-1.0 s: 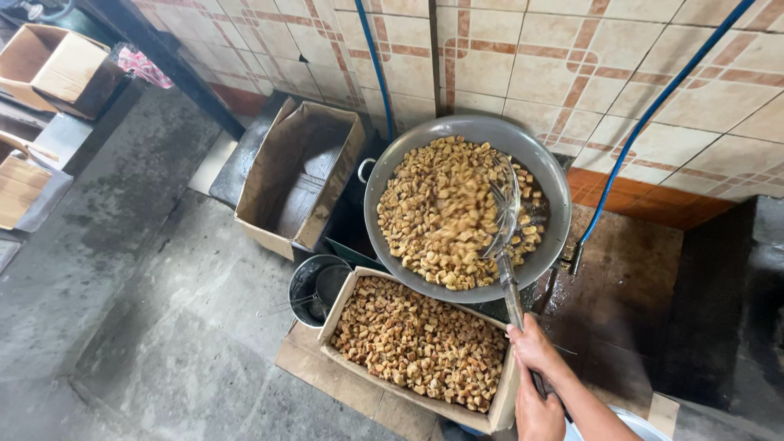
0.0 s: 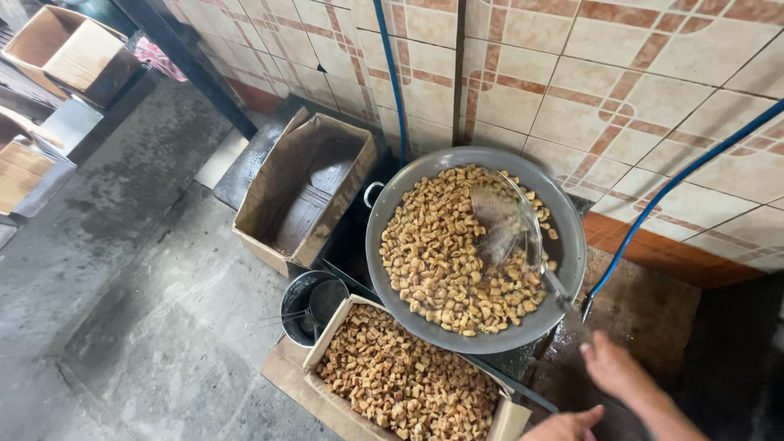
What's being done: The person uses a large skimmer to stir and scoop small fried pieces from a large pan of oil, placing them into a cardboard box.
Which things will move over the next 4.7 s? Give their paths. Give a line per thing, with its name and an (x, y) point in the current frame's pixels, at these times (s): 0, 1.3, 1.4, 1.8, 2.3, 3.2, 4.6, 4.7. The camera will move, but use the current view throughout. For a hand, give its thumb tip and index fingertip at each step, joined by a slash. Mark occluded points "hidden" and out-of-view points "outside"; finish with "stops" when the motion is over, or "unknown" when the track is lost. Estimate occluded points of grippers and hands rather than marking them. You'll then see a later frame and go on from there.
large metal skimmer: (548, 277) (536, 287) (538, 287) (531, 253) (582, 295) (470, 311) (440, 343) (428, 337)
batch of small golden fried pieces: (456, 251) (450, 264) (455, 261) (469, 260) (465, 252) (433, 261) (420, 260) (411, 252)
left hand: outside/(585, 397) (495, 399)/(482, 370) (496, 399)/(482, 372) (506, 388)/(490, 364) (512, 404)/(501, 375) outside/(447, 403) outside/(391, 388) (364, 437)/(376, 383)
right hand: (584, 345)/(593, 340) (590, 331)/(600, 337) (577, 322)/(586, 329) (579, 299)/(586, 295) (599, 357)/(609, 353) (473, 369)/(476, 370) (414, 380)/(418, 382) (401, 375)/(405, 377)

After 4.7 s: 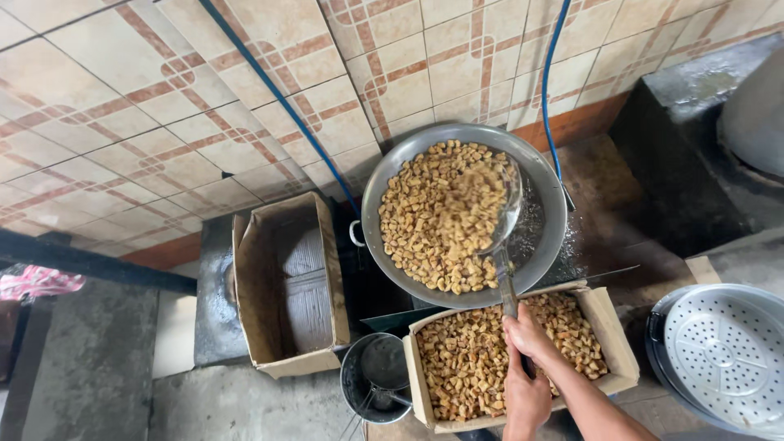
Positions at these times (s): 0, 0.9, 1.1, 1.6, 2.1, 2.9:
large metal skimmer: (503, 269) (499, 266) (520, 265) (482, 300) (420, 281) (468, 281)
batch of small golden fried pieces: (445, 216) (445, 212) (443, 215) (443, 212) (408, 217) (433, 206)
left hand: (537, 371)/(505, 330) (545, 382)/(525, 355) (560, 387)/(550, 360) (459, 403)/(460, 364) (393, 399)/(388, 349) (441, 409)/(448, 377)
right hand: (506, 318)/(508, 318) (510, 333)/(518, 321) (524, 332)/(535, 316) (460, 347)/(466, 344) (402, 336)/(404, 336) (441, 349)/(454, 347)

